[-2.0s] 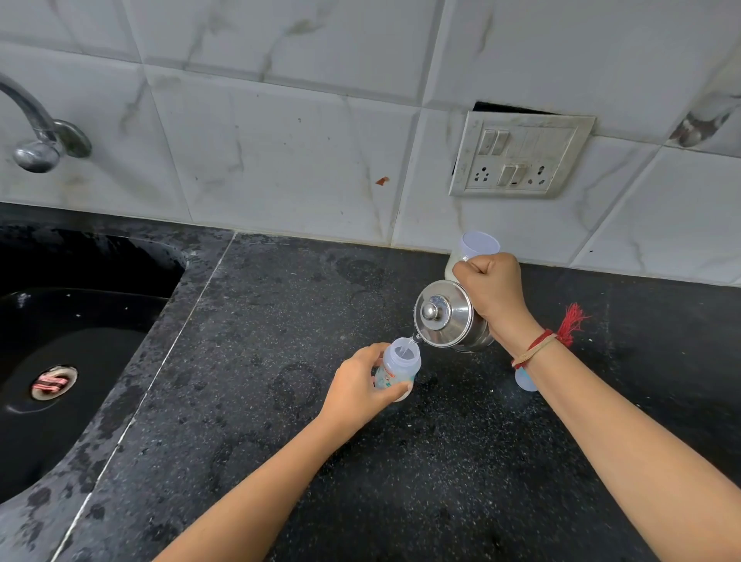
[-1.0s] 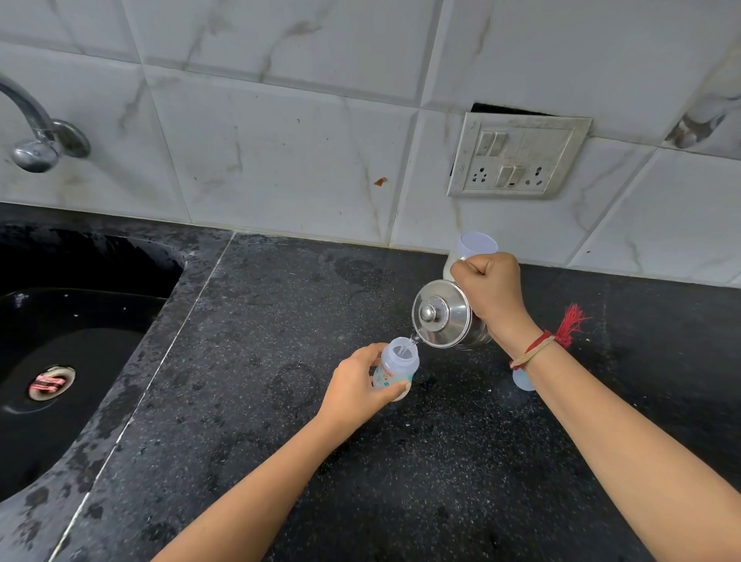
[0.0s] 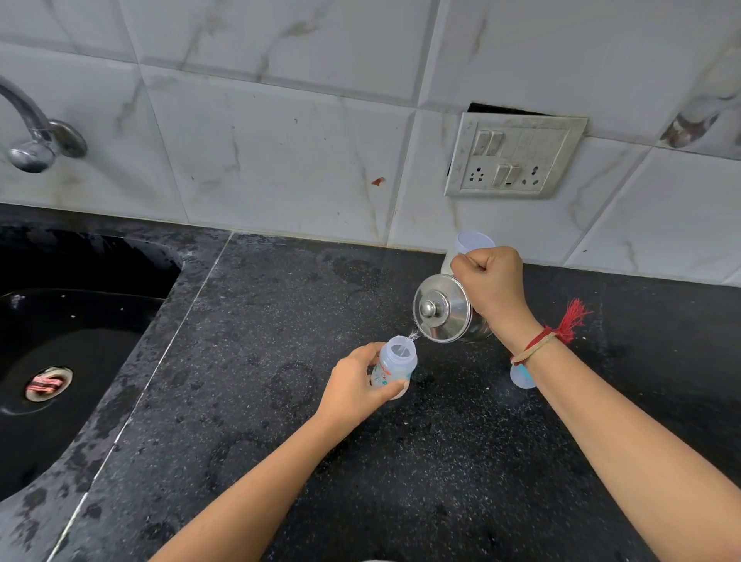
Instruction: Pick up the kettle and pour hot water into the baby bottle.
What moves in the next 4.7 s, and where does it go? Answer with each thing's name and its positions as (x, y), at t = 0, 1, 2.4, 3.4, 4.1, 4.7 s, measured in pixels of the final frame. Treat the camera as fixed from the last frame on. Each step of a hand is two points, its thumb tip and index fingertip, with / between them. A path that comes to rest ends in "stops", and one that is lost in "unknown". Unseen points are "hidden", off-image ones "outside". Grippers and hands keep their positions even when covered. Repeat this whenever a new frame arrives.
small steel kettle: (449, 311) (450, 307) (450, 301) (446, 317) (409, 279) (384, 253)
right hand: (459, 260)/(480, 282) (460, 255)/(479, 280) (461, 248)/(485, 274) (461, 271)/(476, 293) (431, 258)/(436, 257) (405, 238)/(412, 239)

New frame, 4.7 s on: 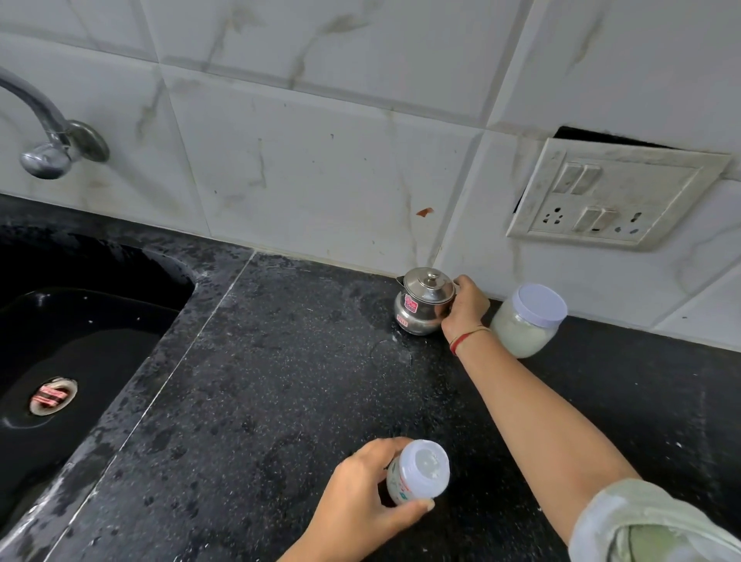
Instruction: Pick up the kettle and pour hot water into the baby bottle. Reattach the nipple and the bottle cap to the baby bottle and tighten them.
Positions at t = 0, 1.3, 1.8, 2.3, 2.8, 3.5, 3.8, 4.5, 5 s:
bottle nipple with blue ring: hidden (615, 496) (617, 496) (639, 486) (583, 452) (439, 471) (431, 476) (431, 487) (428, 493)
left hand: (435, 506)/(424, 448) (422, 501)/(418, 446) (422, 498)/(416, 441) (423, 497)/(416, 444) (426, 498)/(415, 439) (426, 496)/(417, 443) (425, 496)/(416, 449) (426, 500)/(414, 446) (421, 495)/(413, 442)
right hand: (451, 284)/(459, 288) (592, 509)/(610, 448) (611, 513)/(606, 465) (622, 487)/(633, 458) (568, 449)/(555, 392) (423, 482)/(425, 422) (406, 483)/(428, 439) (441, 456)/(422, 439) (398, 473)/(466, 463)

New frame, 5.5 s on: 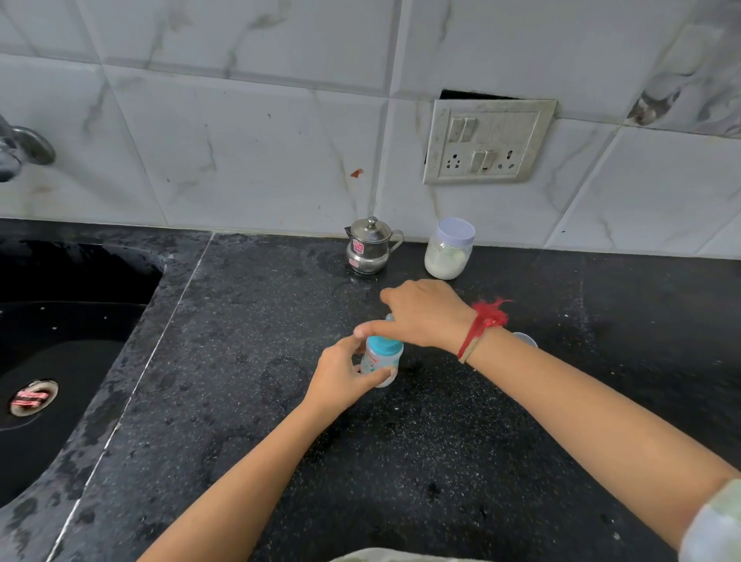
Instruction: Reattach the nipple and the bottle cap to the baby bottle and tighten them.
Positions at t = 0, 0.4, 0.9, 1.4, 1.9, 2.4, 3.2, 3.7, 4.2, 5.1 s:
clear plastic bottle cap: (524, 341) (524, 341) (524, 341) (524, 341) (524, 341) (519, 351) (505, 358) (428, 284) (397, 332) (383, 332)
left hand: (388, 367)/(375, 334) (389, 369)/(378, 341) (390, 369)/(380, 343) (389, 374)/(381, 351) (392, 375)/(381, 346) (392, 376)/(379, 340) (391, 374)/(373, 337) (392, 375)/(375, 340) (392, 373)/(378, 344) (390, 377)/(379, 348)
right hand: (359, 331)/(391, 313) (388, 349)/(373, 320) (370, 337)/(390, 322) (363, 356)/(394, 319) (381, 357)/(381, 323) (516, 335)/(531, 313) (506, 347)/(503, 345) (421, 279)/(421, 259) (390, 348)/(371, 314) (365, 341)/(386, 327)

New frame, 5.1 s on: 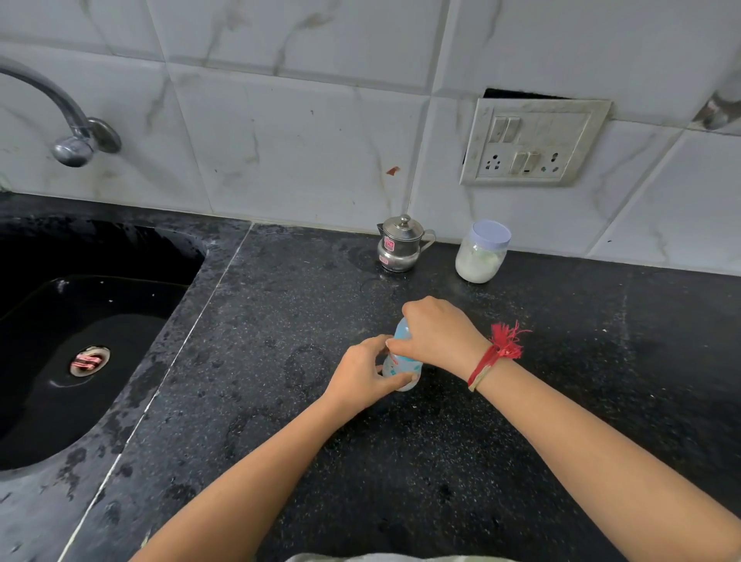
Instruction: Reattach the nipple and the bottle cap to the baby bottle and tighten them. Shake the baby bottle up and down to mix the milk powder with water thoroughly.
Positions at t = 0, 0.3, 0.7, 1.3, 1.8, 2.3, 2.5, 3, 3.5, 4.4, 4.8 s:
translucent printed baby bottle: (401, 367) (402, 369) (401, 366) (535, 236) (435, 285) (454, 248) (452, 256) (476, 221) (493, 210) (459, 240) (432, 283)
bottle nipple with blue ring: (402, 336) (407, 334) (409, 324) (619, 192) (468, 237) (504, 198) (487, 201) (537, 181) (562, 188) (516, 198) (455, 229)
clear plastic bottle cap: (404, 328) (409, 328) (412, 303) (669, 172) (490, 209) (533, 176) (511, 170) (569, 166) (597, 184) (543, 185) (468, 203)
left hand: (411, 375)/(401, 345) (420, 389)/(404, 347) (412, 374)/(410, 322) (408, 358)/(373, 291) (386, 350)/(366, 301) (383, 349)/(366, 305) (381, 346)/(365, 303) (380, 338)/(369, 304) (383, 335)/(377, 315) (368, 310)/(381, 312) (372, 314)/(380, 314)
right hand: (387, 336)/(410, 325) (378, 350)/(399, 292) (392, 361)/(415, 271) (553, 197)/(662, 156) (439, 252)/(498, 181) (463, 213)/(524, 159) (463, 206)/(517, 151) (491, 188)/(551, 151) (500, 189)/(556, 158) (476, 207)/(527, 179) (439, 229)/(484, 178)

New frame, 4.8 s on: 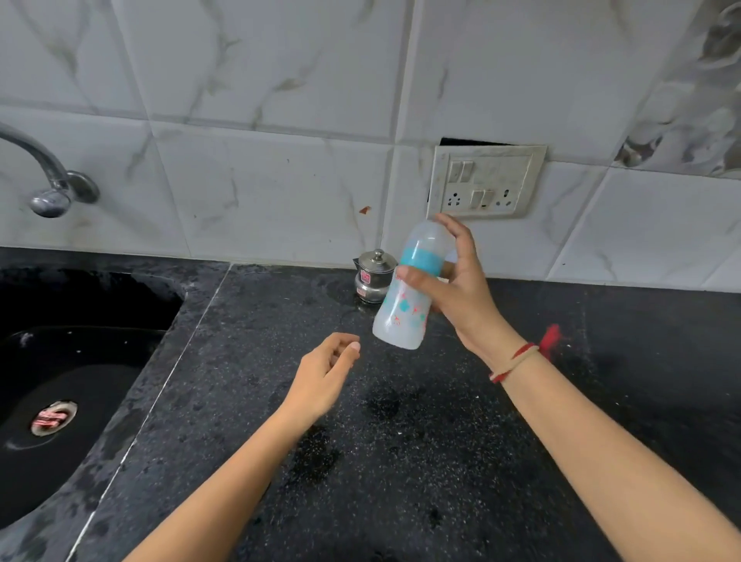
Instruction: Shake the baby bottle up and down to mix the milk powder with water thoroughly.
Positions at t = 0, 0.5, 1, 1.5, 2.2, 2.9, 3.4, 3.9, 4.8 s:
translucent printed baby bottle: (406, 308) (408, 295) (415, 283) (442, 259) (434, 264) (445, 243) (431, 257) (422, 282) (393, 306)
bottle nipple with blue ring: (423, 260) (434, 245) (455, 240) (491, 244) (481, 240) (498, 220) (476, 218) (457, 234) (421, 264)
clear plastic bottle cap: (431, 236) (445, 224) (469, 226) (512, 241) (501, 232) (518, 216) (491, 206) (468, 220) (433, 247)
left hand: (353, 343)/(361, 343) (360, 345)/(367, 344) (357, 347)/(363, 343) (351, 336)/(363, 333) (362, 341)/(370, 337) (354, 342)/(362, 335) (357, 344)/(365, 336) (363, 341)/(372, 331) (402, 355)/(378, 307)
right hand: (409, 260)/(444, 215) (415, 246)/(453, 210) (423, 248)/(458, 219) (445, 242)/(482, 224) (444, 236)/(478, 219) (461, 215)/(491, 201) (452, 214)/(485, 195) (438, 233)/(466, 213) (393, 258)/(427, 236)

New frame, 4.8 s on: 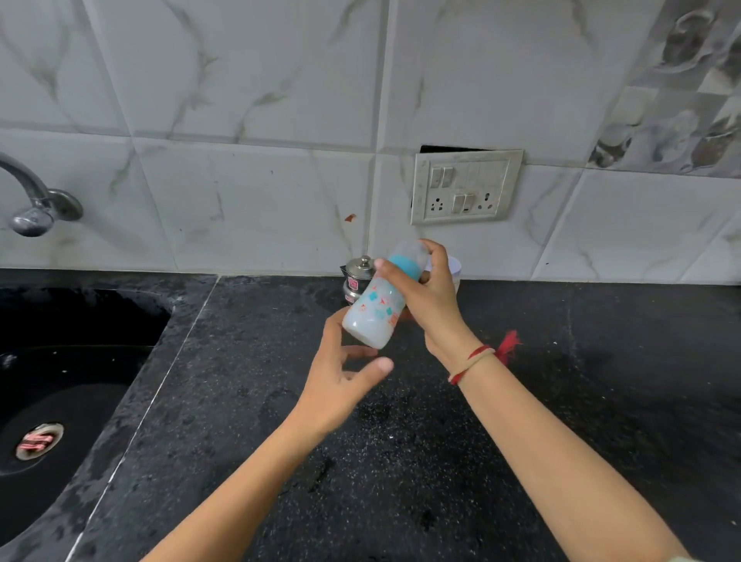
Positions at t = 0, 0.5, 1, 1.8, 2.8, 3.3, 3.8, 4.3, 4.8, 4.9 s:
translucent printed baby bottle: (377, 311) (358, 322) (410, 246) (392, 302) (410, 307) (405, 318) (399, 324) (399, 324) (396, 322) (439, 265)
bottle nipple with blue ring: (403, 268) (381, 273) (466, 213) (419, 249) (447, 255) (440, 265) (435, 278) (433, 277) (431, 273) (498, 262)
clear plastic bottle cap: (413, 251) (391, 251) (492, 201) (432, 226) (464, 233) (457, 246) (453, 260) (450, 259) (446, 257) (516, 263)
left hand: (386, 358)/(362, 312) (335, 325)/(386, 351) (323, 311)/(395, 341) (325, 338)/(349, 352) (330, 349)/(342, 357) (326, 354)/(337, 361) (329, 350)/(340, 358) (326, 344)/(337, 351) (330, 344)/(339, 348) (328, 341)/(338, 345)
right hand: (375, 263)/(408, 241) (362, 303)/(391, 234) (430, 220)/(487, 186) (412, 244)/(446, 203) (435, 252)/(474, 212) (430, 263)/(465, 227) (425, 272)/(463, 240) (423, 272)/(456, 237) (423, 268)/(451, 239) (459, 252)/(488, 243)

